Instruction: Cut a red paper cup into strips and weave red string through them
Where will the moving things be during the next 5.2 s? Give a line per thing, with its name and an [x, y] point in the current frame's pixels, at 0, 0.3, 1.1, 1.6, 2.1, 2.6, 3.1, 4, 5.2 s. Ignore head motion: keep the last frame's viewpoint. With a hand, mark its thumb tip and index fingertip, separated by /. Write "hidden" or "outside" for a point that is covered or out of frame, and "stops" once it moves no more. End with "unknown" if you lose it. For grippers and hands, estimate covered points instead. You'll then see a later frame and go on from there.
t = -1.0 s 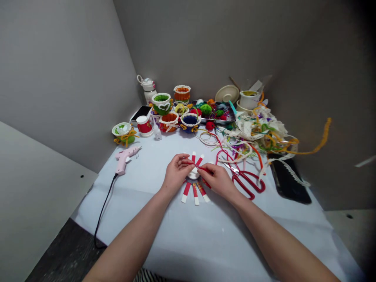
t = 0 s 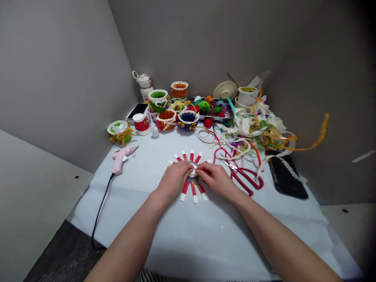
red paper cup cut into strips: [192, 172] [192, 171] [193, 170] [193, 169] [194, 167] [191, 167] [192, 169] [189, 173] [188, 180]
left hand: [191, 171]/[197, 172] [189, 173]/[191, 178] [194, 174]/[192, 177] [196, 167]/[196, 168] [192, 166]/[196, 166] [182, 158]/[186, 160] [190, 175]/[196, 162] [191, 180]/[196, 169] [184, 184]/[198, 178]
right hand: [197, 171]/[197, 176] [196, 172]/[196, 177] [194, 172]/[195, 178] [195, 171]/[193, 175] [194, 171]/[192, 175] [197, 167]/[196, 172] [202, 165]/[205, 168] [224, 146]/[225, 135] [211, 213]/[207, 217]

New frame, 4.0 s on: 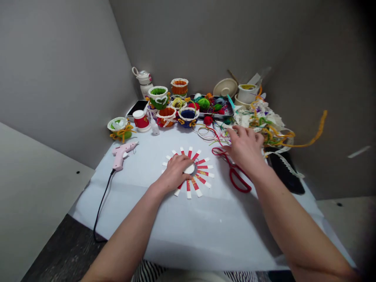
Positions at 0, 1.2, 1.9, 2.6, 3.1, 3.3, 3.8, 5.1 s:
red paper cup cut into strips: [189, 168] [188, 175] [189, 178] [190, 178] [192, 179] stops
left hand: [191, 176]/[195, 165] [184, 179]/[197, 173] [186, 184]/[198, 179] [185, 180]/[197, 179] [188, 183]/[197, 181] [189, 183]/[197, 181] [188, 183]/[196, 182] [194, 186]/[204, 181]
right hand: [223, 142]/[225, 131] [210, 206]/[206, 210] [208, 177]/[209, 181] [208, 203]/[204, 205] [211, 205]/[213, 205] [214, 204]/[215, 203] [219, 201]/[213, 193] [209, 190]/[204, 190]

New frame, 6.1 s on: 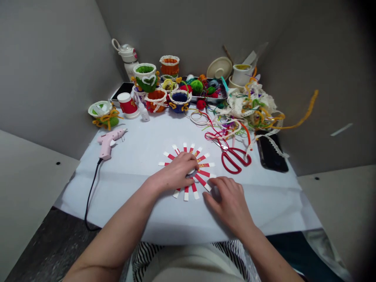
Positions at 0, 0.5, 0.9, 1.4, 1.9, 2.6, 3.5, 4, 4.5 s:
red paper cup cut into strips: [189, 169] [190, 169] [192, 167] [190, 166] [190, 165] [190, 169] [192, 170] [187, 167] [182, 165]
left hand: [193, 179]/[198, 174] [195, 178]/[199, 170] [198, 175]/[202, 171] [198, 170]/[203, 169] [198, 169]/[203, 167] [198, 179]/[206, 172] [194, 175]/[198, 165] [187, 173]/[195, 168] [183, 169]/[191, 164]
right hand: [209, 189]/[209, 183] [211, 183]/[211, 179] [211, 183]/[211, 176] [209, 178]/[208, 174] [202, 172]/[204, 170] [208, 172]/[200, 170] [201, 173]/[200, 176] [195, 176]/[196, 180] [231, 153]/[230, 153]

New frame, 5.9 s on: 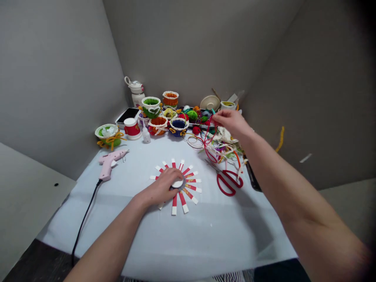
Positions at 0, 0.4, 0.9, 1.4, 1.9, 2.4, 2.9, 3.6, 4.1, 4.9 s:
red string: [207, 138] [201, 129] [200, 147] [207, 179] [206, 182] [202, 184] stops
left hand: [176, 189]/[184, 183] [176, 190]/[184, 182] [205, 167]/[202, 166] [188, 203]/[189, 211] [181, 220]/[184, 226] [177, 219]/[177, 223] [174, 227]/[178, 222] [171, 195]/[181, 180] [176, 195]/[182, 186] [176, 217]/[181, 190]
right hand: [212, 117]/[213, 120] [206, 105]/[211, 107] [207, 134]/[209, 138] [215, 178]/[221, 181] [191, 221]/[189, 219] [194, 215]/[193, 220] [194, 215]/[194, 220] [187, 212]/[188, 217] [187, 204]/[188, 210] [188, 203]/[188, 208]

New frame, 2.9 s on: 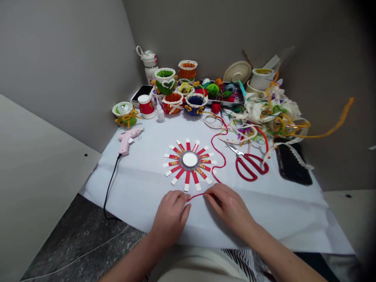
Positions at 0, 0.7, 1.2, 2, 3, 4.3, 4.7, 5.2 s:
left hand: [186, 202]/[190, 198] [184, 173]/[195, 160] [190, 174]/[196, 166] [188, 193]/[195, 170] [188, 178]/[194, 172] [190, 177]/[193, 170] [191, 176]/[193, 166] [186, 174]/[189, 158]
right hand: [207, 194]/[207, 199] [200, 191]/[200, 195] [201, 184]/[201, 188] [201, 182]/[201, 187] [202, 177]/[201, 181] [199, 172]/[197, 175] [203, 174]/[204, 179] [204, 175]/[202, 179]

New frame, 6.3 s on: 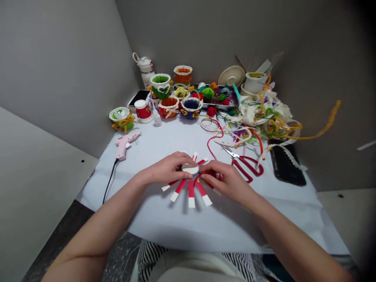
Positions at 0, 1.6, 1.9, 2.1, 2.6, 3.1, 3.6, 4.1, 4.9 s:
red paper cup cut into strips: [190, 171] [191, 183] [179, 179] [174, 184] [167, 162] [186, 169] [186, 172] [183, 174] [178, 162]
red string: [210, 150] [221, 148] [218, 162] [209, 169] [202, 159] [206, 150] [201, 155] [201, 154] [218, 162]
left hand: [193, 177]/[200, 168] [189, 179]/[199, 171] [181, 177]/[193, 171] [178, 175]/[184, 177] [171, 161]/[174, 161] [193, 173]/[204, 165] [186, 177]/[195, 169] [185, 180]/[192, 171] [181, 168]/[188, 161]
right hand: [203, 175]/[199, 176] [210, 168]/[198, 169] [210, 169]/[200, 171] [212, 174]/[202, 176] [207, 158]/[200, 160] [211, 162]/[207, 167] [200, 172]/[198, 177] [201, 172]/[197, 173] [264, 154]/[262, 144]

